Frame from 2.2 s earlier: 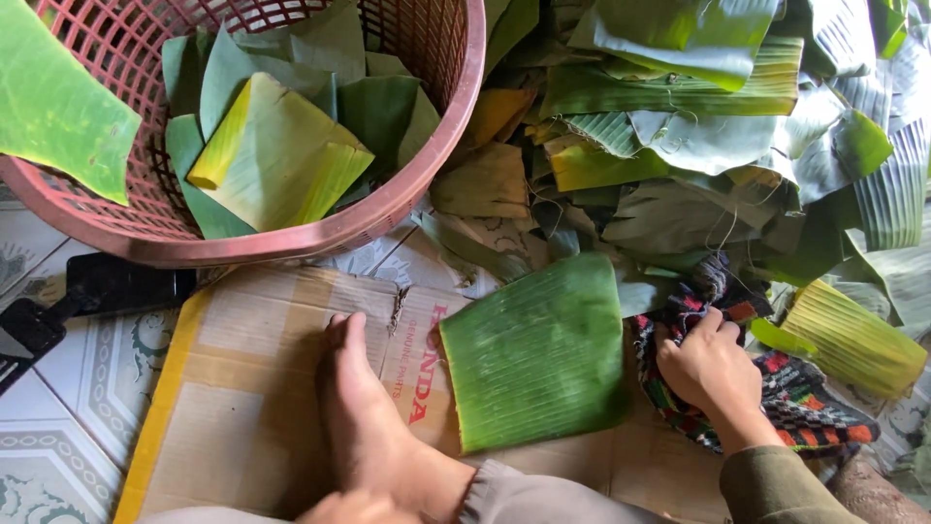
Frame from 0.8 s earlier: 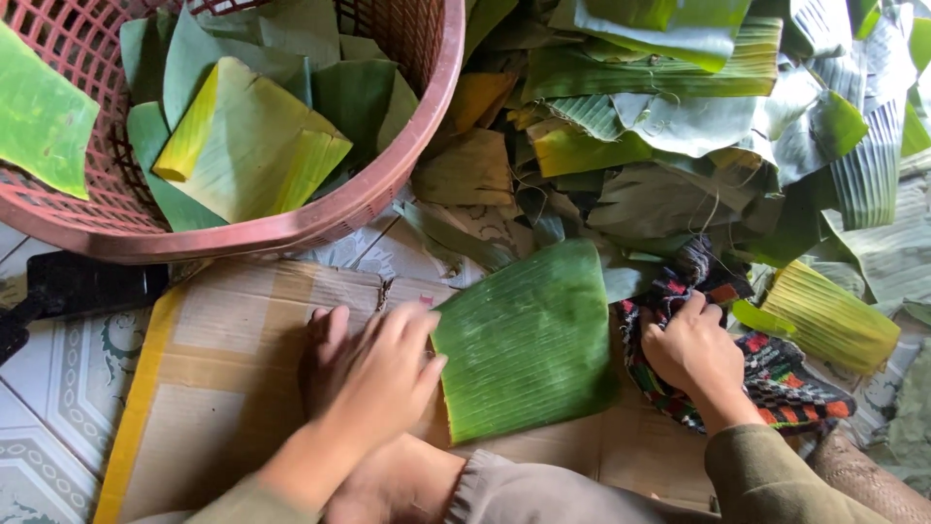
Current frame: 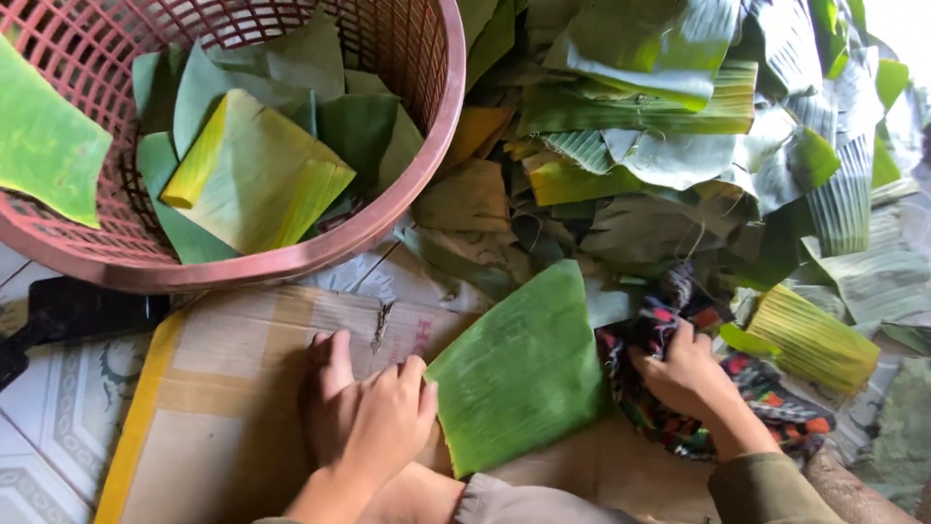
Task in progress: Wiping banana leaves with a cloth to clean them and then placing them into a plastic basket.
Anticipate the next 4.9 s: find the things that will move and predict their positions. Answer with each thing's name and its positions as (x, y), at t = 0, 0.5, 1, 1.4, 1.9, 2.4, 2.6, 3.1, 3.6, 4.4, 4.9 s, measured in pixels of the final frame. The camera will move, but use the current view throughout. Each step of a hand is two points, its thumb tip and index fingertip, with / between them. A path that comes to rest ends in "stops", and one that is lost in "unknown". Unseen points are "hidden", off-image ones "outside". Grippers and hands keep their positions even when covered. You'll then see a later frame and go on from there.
dark patterned cloth: (713, 376) (594, 327) (635, 376) (675, 326) (521, 372) (659, 386) (664, 378) stops
broad dark green banana leaf piece: (516, 371) (465, 408) (518, 288) (508, 372) (491, 355) (184, 108) (133, 56) stops
curled yellow-green banana leaf piece: (579, 180) (579, 180) (579, 180) (579, 180) (579, 180) (579, 180) (579, 180) (589, 198) (456, 394) (461, 406) (490, 398)
left hand: (428, 385)/(419, 379) (413, 386)/(411, 373) (380, 360)/(394, 326) (428, 417)/(421, 400) (377, 375)/(388, 370) (157, 262)/(172, 258) (383, 202)/(396, 177) (546, 174)/(541, 189) (407, 436)/(410, 424) (443, 425)/(443, 423) (464, 401)/(474, 391)
right hand: (635, 355)/(678, 331) (499, 356)/(500, 334) (597, 417)/(648, 333) (645, 346)/(671, 309) (545, 411)/(527, 353) (647, 373)/(684, 381) (643, 370)/(676, 379) (636, 368)/(671, 378) (634, 361)/(666, 370) (638, 356)/(669, 364) (640, 356)/(671, 366)

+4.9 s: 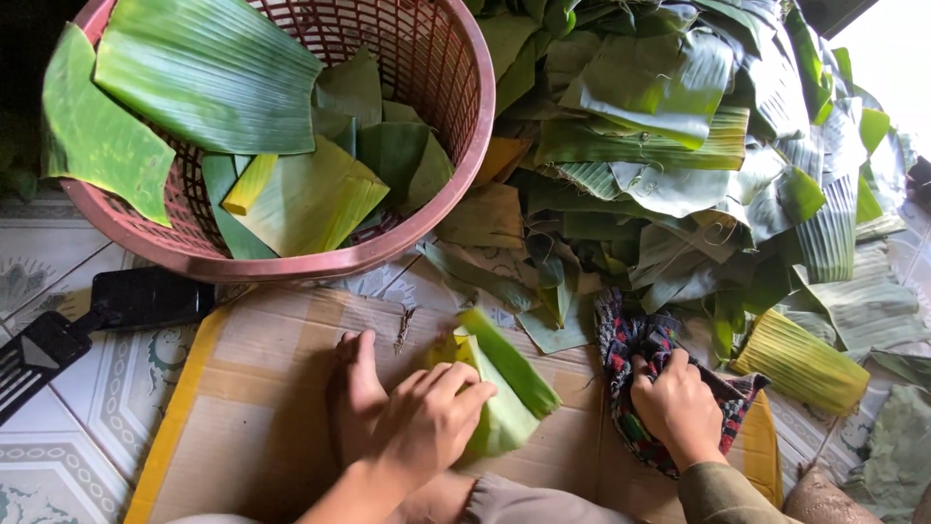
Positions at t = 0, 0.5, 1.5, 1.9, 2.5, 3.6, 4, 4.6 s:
curled yellow-green banana leaf piece: (498, 390) (498, 368) (490, 353) (488, 355) (481, 346) (433, 321) (514, 337) (469, 368)
left hand: (474, 391)/(483, 383) (446, 400)/(421, 353) (425, 341)/(425, 329) (433, 359)/(414, 332) (446, 377)/(463, 366) (478, 348)/(463, 302) (523, 394)/(537, 371) (465, 425)/(463, 415)

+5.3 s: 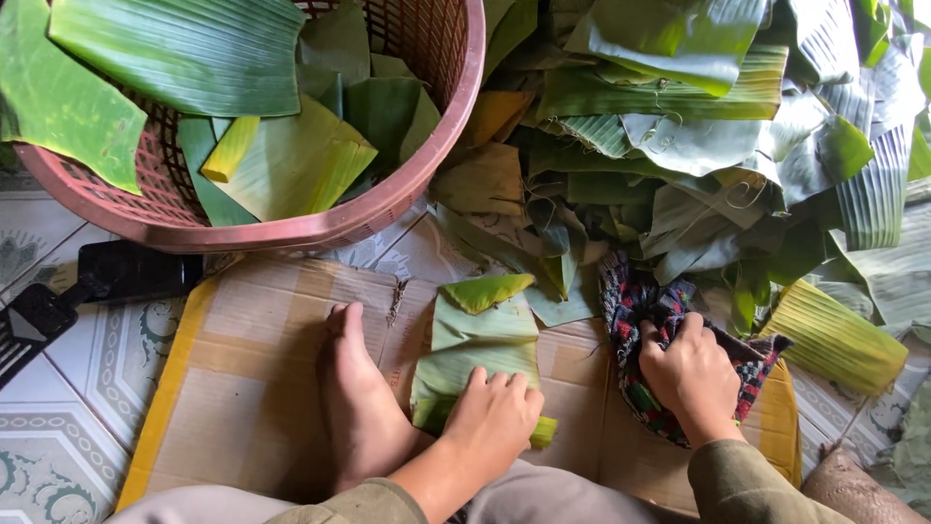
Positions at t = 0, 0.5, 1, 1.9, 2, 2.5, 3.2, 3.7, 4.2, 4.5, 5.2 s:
dark patterned cloth: (675, 349) (674, 346) (611, 273) (679, 346) stops
curled yellow-green banana leaf piece: (480, 349) (495, 325) (674, 384) (508, 352) (508, 353) (513, 349) (517, 346) (520, 348) (515, 337) (522, 348) (525, 349)
left hand: (523, 426)/(520, 400) (566, 384)/(553, 384) (645, 376)/(692, 355) (428, 319)/(419, 314) (428, 313)/(421, 313) (435, 328)/(417, 328) (423, 319)/(413, 328) (430, 323)/(422, 324) (409, 317)/(421, 301) (424, 328)/(417, 327) (428, 329)/(418, 331)
right hand: (651, 326)/(685, 340) (649, 327)/(685, 338) (636, 340)/(647, 328) (651, 322)/(687, 335) stops

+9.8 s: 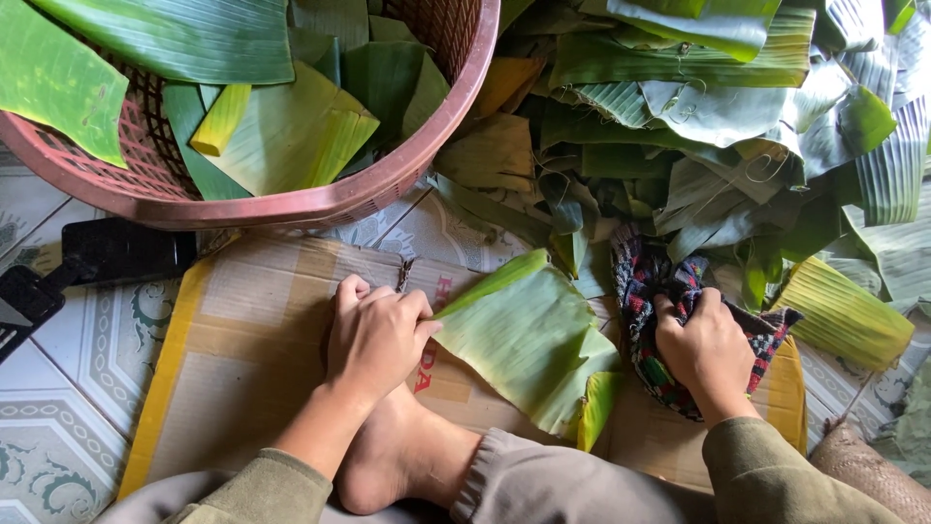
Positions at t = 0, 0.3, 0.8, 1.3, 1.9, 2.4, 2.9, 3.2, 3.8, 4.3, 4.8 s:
curled yellow-green banana leaf piece: (527, 342) (524, 335) (527, 337) (523, 317) (529, 327) (526, 340) (526, 339) (520, 344) (520, 335) stops
left hand: (430, 322)/(424, 319) (437, 303)/(418, 314) (428, 309)/(426, 311) (438, 295)/(411, 304) (429, 308)/(424, 303) (442, 302)/(423, 307) (429, 305)/(429, 301) (438, 300)/(422, 311) (434, 296)/(420, 313) (426, 306)/(424, 292) (425, 308)/(430, 309)

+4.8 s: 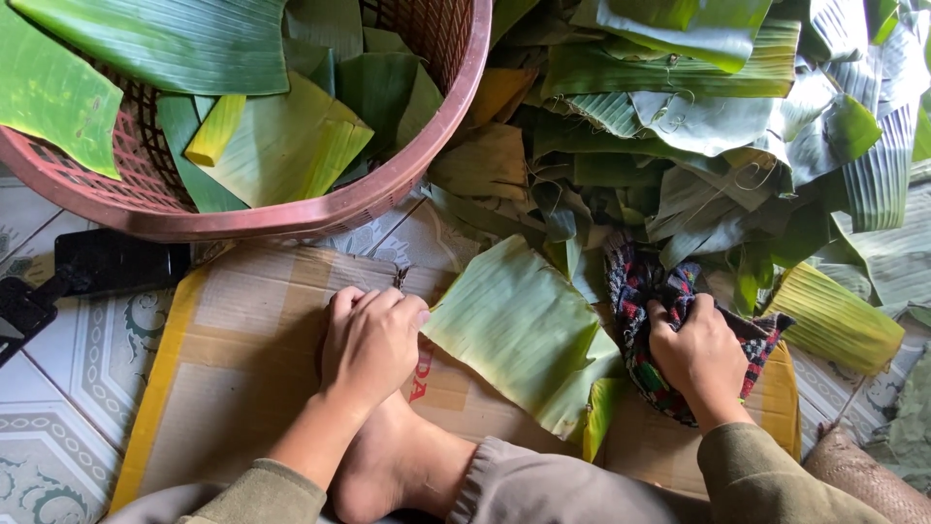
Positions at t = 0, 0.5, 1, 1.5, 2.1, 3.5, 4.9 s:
left hand: (419, 313)/(424, 314) (427, 317)/(416, 322) (426, 317)/(416, 321) (420, 317)/(418, 323) (426, 312)/(413, 327) (423, 316)/(432, 315) (445, 320)/(420, 328)

